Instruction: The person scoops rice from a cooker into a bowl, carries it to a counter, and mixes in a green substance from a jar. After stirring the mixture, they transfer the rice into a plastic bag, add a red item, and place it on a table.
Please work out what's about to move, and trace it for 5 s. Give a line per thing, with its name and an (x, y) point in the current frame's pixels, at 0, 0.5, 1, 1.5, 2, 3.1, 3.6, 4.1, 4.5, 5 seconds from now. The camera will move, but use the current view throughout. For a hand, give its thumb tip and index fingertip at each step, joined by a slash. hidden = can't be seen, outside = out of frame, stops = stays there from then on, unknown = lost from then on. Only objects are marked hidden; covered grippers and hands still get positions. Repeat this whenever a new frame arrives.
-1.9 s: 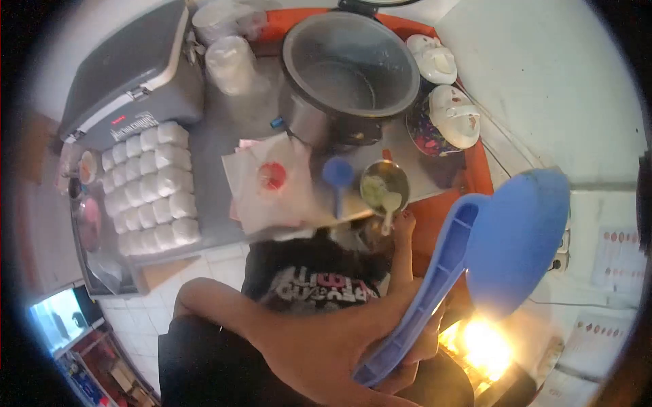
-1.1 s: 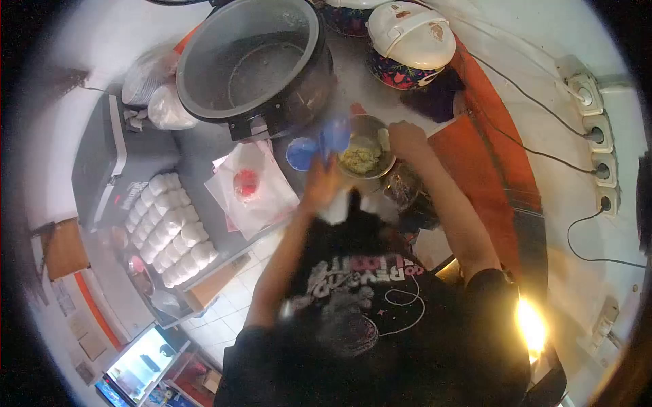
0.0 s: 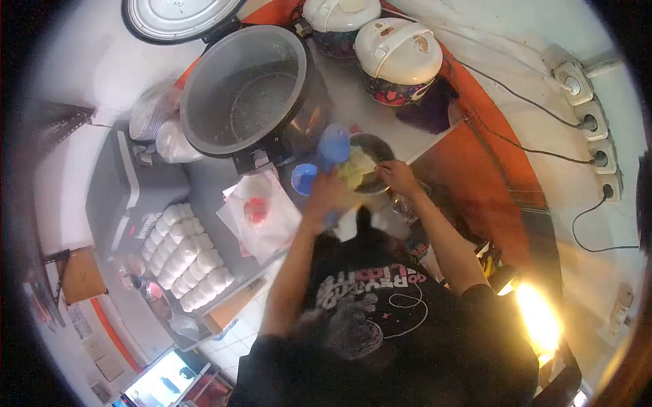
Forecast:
large blue plastic scoop: (334, 148) (350, 157) (352, 165) (349, 162) (338, 161) (334, 154) (329, 149) (349, 150) (348, 156) (335, 169)
white rice paddle: (365, 164) (387, 157) (365, 164) (373, 163) (385, 154) (371, 167) (354, 160) (373, 145) (364, 157) (372, 155)
left hand: (343, 186)/(333, 165) (354, 180)/(349, 176) (357, 195)/(359, 186) (352, 188)/(347, 191) (337, 183)/(330, 174) (342, 182)/(335, 172) (339, 176)/(333, 167) (350, 177)/(348, 176) (351, 181)/(350, 180) (329, 189)/(337, 196)
right hand: (378, 169)/(382, 166) (408, 173)/(410, 164) (384, 191)/(378, 177) (381, 183)/(380, 169) (394, 174)/(396, 168) (387, 167)/(394, 170) (367, 159)/(377, 162) (386, 168)/(386, 154) (381, 184)/(379, 166) (380, 168)/(388, 165)

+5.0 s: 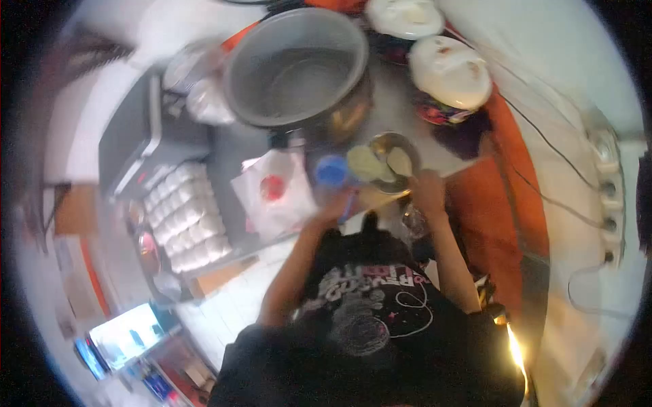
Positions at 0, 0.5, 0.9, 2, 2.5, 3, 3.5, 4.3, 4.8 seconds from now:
large blue plastic scoop: (362, 168) (336, 179) (321, 193) (279, 193) (326, 180) (387, 165) (387, 165) (206, 222) (157, 272)
white rice paddle: (401, 165) (384, 173) (384, 173) (384, 173) (384, 173) (384, 173) (384, 173) (186, 223) (141, 271)
small metal bowl: (392, 163) (392, 163) (392, 163) (392, 163) (392, 163) (392, 163) (392, 163) (202, 219) (156, 273)
small red plastic-wrapped item: (271, 187) (271, 187) (265, 187) (214, 200) (228, 197) (258, 199) (210, 238) (168, 293) (186, 324)
left hand: (353, 186)/(358, 196) (319, 215)/(320, 211) (268, 199)/(255, 178) (207, 212)/(212, 208) (221, 215)/(219, 206) (251, 218)/(241, 207) (212, 253)/(206, 246) (169, 301)/(166, 300) (186, 329)/(183, 330)
right hand: (407, 179)/(414, 178) (334, 198)/(327, 196) (309, 212)/(303, 215) (285, 214)/(279, 195) (320, 203)/(319, 206) (414, 186)/(419, 174) (396, 193)/(404, 181) (207, 239)/(200, 230) (153, 271)/(154, 269)

